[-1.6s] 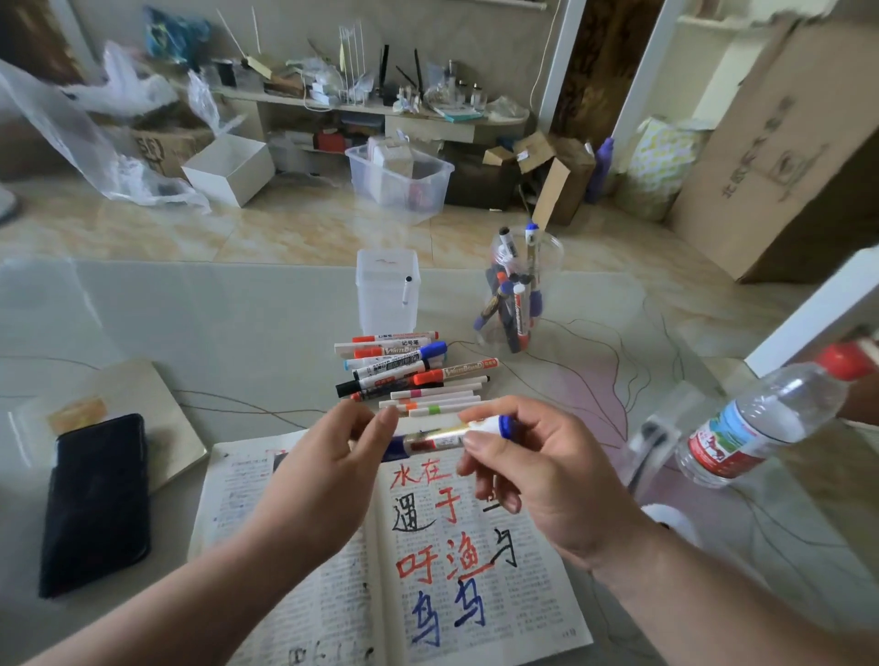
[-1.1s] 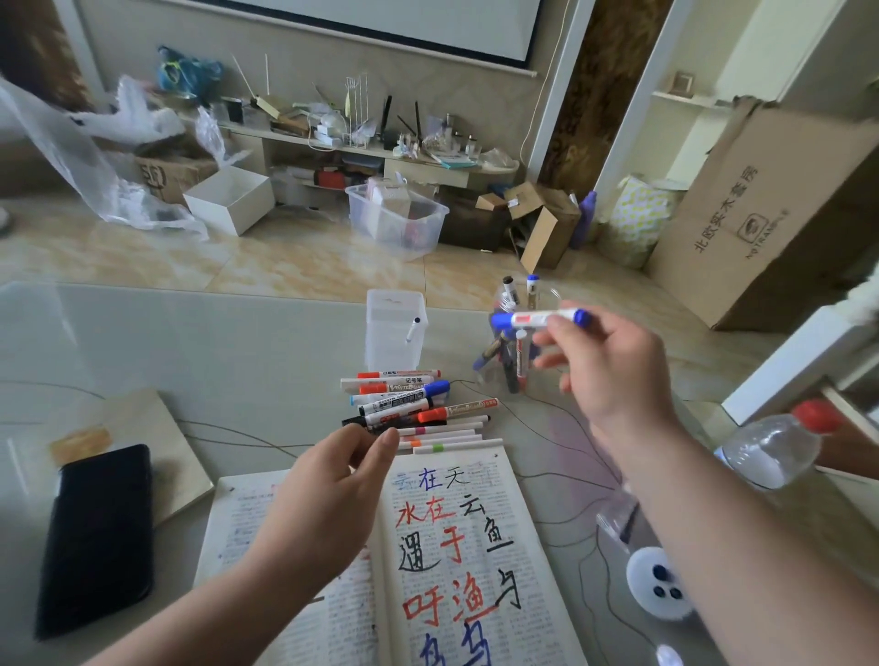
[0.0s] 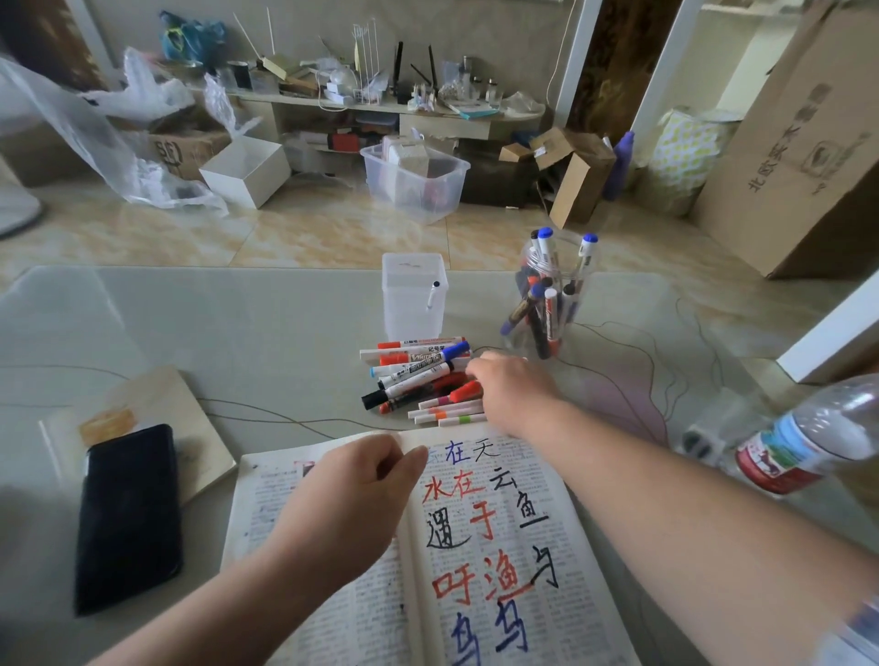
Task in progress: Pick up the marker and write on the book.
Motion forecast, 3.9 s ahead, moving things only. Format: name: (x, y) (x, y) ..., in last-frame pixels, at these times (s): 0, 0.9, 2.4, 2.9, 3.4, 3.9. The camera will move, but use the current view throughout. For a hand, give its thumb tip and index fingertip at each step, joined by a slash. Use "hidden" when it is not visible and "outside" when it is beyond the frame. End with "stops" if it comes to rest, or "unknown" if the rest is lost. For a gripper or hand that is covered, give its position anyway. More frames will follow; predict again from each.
red marker: (468, 389) hidden (507, 531) (536, 513) (561, 498) (636, 566)
left hand: (419, 437)/(395, 486) (493, 549)/(485, 571) (475, 475)/(469, 548) (465, 466)/(441, 532) (450, 470)/(411, 505) (503, 574)/(515, 552)
right hand: (495, 379)/(473, 376) (492, 565)/(505, 586) (472, 529)/(496, 546) (458, 538)/(448, 541) (553, 497)/(535, 495) (591, 585)/(569, 533)

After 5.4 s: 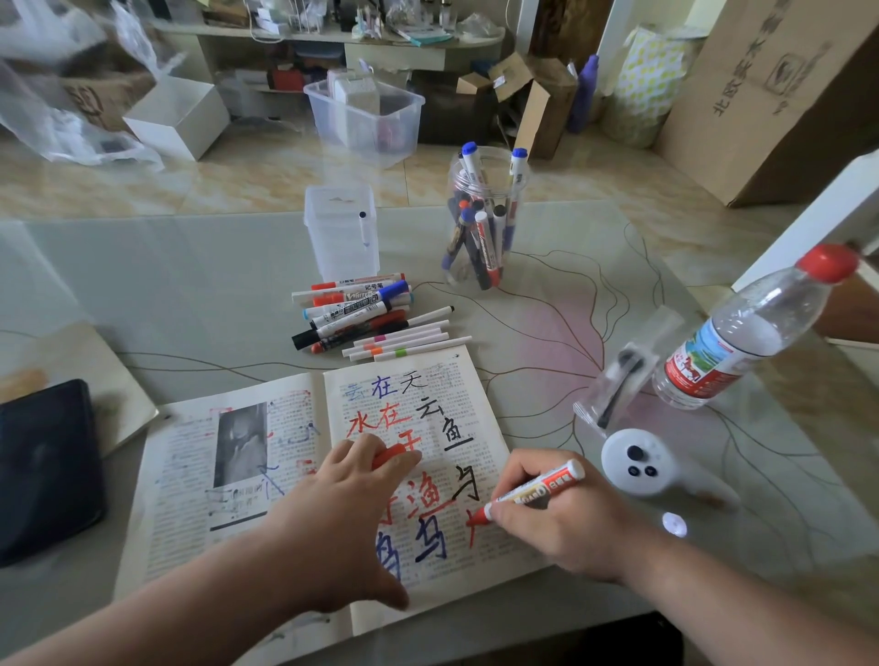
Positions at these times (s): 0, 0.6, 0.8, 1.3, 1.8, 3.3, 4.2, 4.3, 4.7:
red marker: (530, 492) (541, 482) (544, 471) (535, 482) (533, 450) (378, 446) (426, 289) (493, 204) (503, 164)
left hand: (424, 602)/(427, 431) (424, 601)/(425, 430) (425, 602)/(426, 431) (428, 601)/(423, 428) (400, 454)/(419, 411) (328, 422)/(303, 448) (272, 346)/(291, 383) (295, 357)/(299, 392) (322, 379)/(302, 400)
right hand: (490, 509)/(506, 515) (506, 501)/(524, 498) (517, 498)/(541, 498) (500, 499)/(517, 499) (494, 476)/(502, 481) (383, 446)/(375, 441) (441, 272)/(439, 267) (516, 181)/(510, 178) (511, 115)/(522, 99)

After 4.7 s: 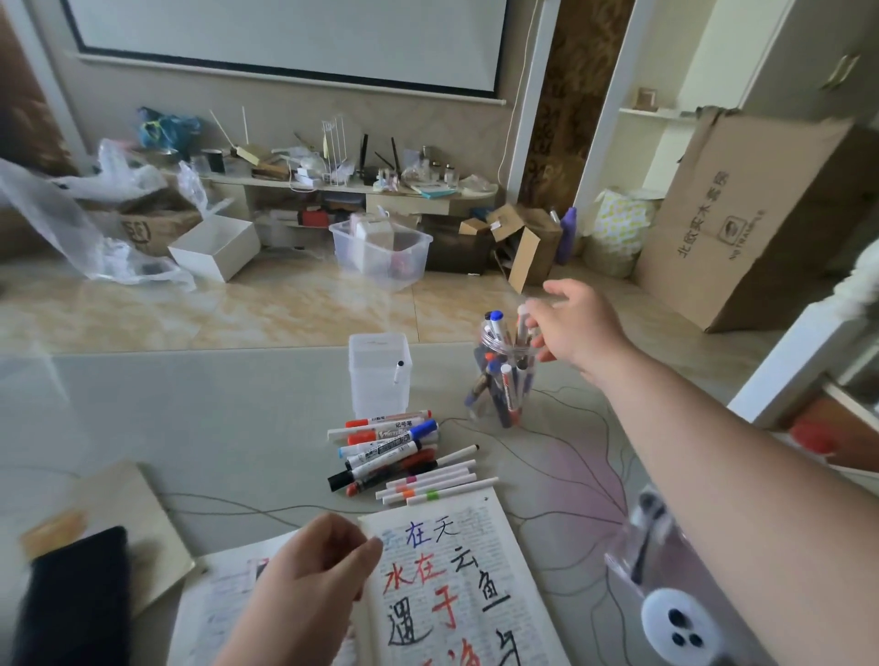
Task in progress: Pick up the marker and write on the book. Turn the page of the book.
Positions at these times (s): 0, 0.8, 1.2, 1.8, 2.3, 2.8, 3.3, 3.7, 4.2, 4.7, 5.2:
open book: (374, 604) (374, 604) (408, 654) (418, 637) (419, 629) (412, 625) (416, 627) (409, 615) (410, 657) stops
left hand: (380, 543)/(363, 568) outside/(395, 585) outside/(406, 574) (487, 592)/(465, 605) (490, 562)/(469, 587) (438, 568)/(441, 588) (314, 590)/(294, 612) (289, 613)/(268, 556) (347, 627)/(345, 542) outside/(364, 597) outside/(374, 610)
right hand: (534, 300)/(540, 284) (509, 570)/(521, 576) (530, 526)/(548, 549) (475, 549)/(447, 568) (474, 536)/(442, 552) (469, 568)/(471, 510) (410, 659)/(390, 587) (387, 645)/(384, 568) outside/(356, 650) (459, 455)/(451, 444) (457, 490)/(453, 487)

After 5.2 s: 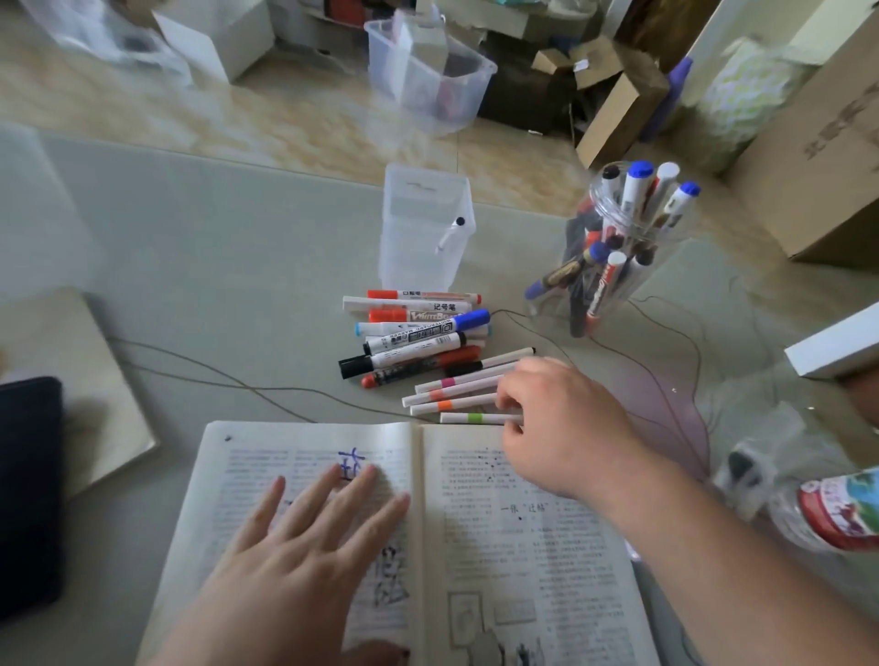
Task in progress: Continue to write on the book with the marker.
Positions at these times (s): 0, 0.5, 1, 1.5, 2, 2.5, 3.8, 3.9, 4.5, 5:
thin white pen with green band: (488, 419) (496, 442) (502, 502) (503, 476) (530, 437) (508, 438) (514, 440) (518, 439) (536, 422) (523, 444)
left hand: (413, 650)/(384, 529) (431, 643)/(397, 519) (454, 542)/(445, 593) (483, 516)/(469, 552) (477, 637)/(460, 473) (476, 639)/(453, 471) (479, 637)/(457, 471) (479, 639)/(457, 472) (468, 578)/(421, 400) (455, 565)/(465, 390)
right hand: (511, 411)/(506, 407) (513, 463)/(511, 450) (470, 545)/(444, 537) (472, 499)/(465, 526) (489, 447)/(491, 455) (472, 447)/(475, 459) (479, 450)/(487, 465) (481, 450)/(491, 465) (500, 439)/(499, 450) (478, 478)/(478, 486)

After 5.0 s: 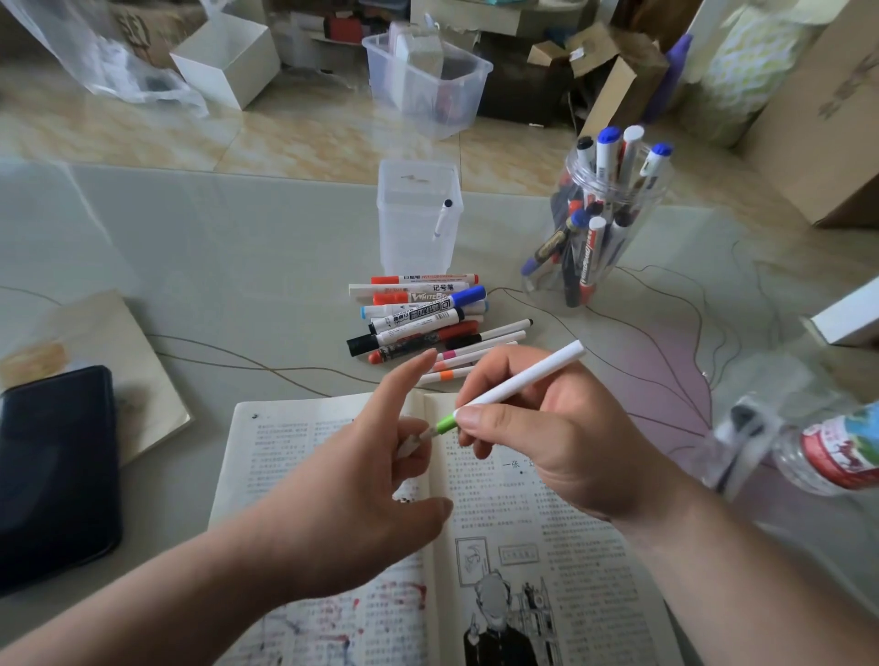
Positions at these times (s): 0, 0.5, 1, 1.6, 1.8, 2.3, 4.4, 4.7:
thin white pen with green band: (508, 389) (494, 410) (476, 379) (466, 135) (417, 224) stops
thin white pen with orange band: (456, 373) (456, 373) (456, 373) (456, 373) (456, 373) (464, 369) (496, 411) (556, 386)
left hand: (451, 498)/(450, 341) (429, 491)/(460, 353) (449, 508)/(469, 344) (443, 447)/(423, 382) (433, 444)/(423, 397) (424, 432)/(416, 419) (474, 444)/(474, 415) (415, 441)/(428, 428)
right hand: (463, 412)/(463, 420) (440, 430)/(453, 438) (455, 371)/(456, 397) (464, 104)/(459, 118) (468, 166)/(471, 162) (495, 364)/(482, 363) (474, 430)/(472, 452) (537, 392)/(522, 390)

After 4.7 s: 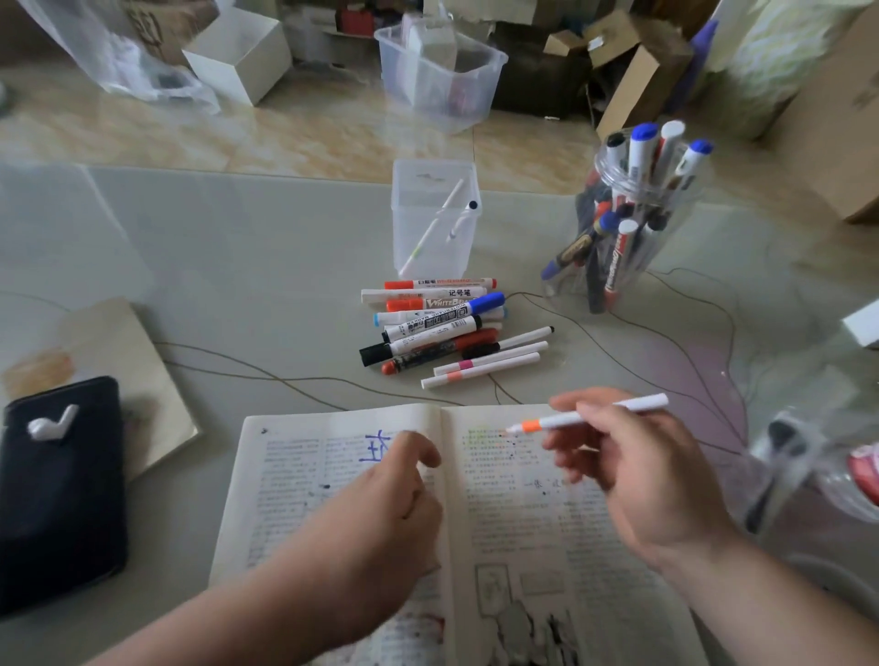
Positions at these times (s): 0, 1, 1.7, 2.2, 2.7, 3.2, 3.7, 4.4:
thin white pen with orange band: (588, 413) (583, 416) (590, 413) (607, 408) (598, 413) (607, 417) (630, 441) (662, 479)
left hand: (432, 466)/(446, 451) (441, 477)/(471, 475) (497, 518)/(481, 514) (480, 497)/(470, 506) (472, 490)/(473, 483) (447, 414)/(445, 458) (468, 420)/(465, 467) (488, 447)/(467, 481)
right hand: (564, 414)/(547, 411) (533, 421)/(543, 433) (541, 415)/(554, 427) (555, 417)/(568, 428) (547, 420)/(563, 431) (546, 424)/(545, 432) (557, 425)/(555, 437) (547, 445)/(537, 444)

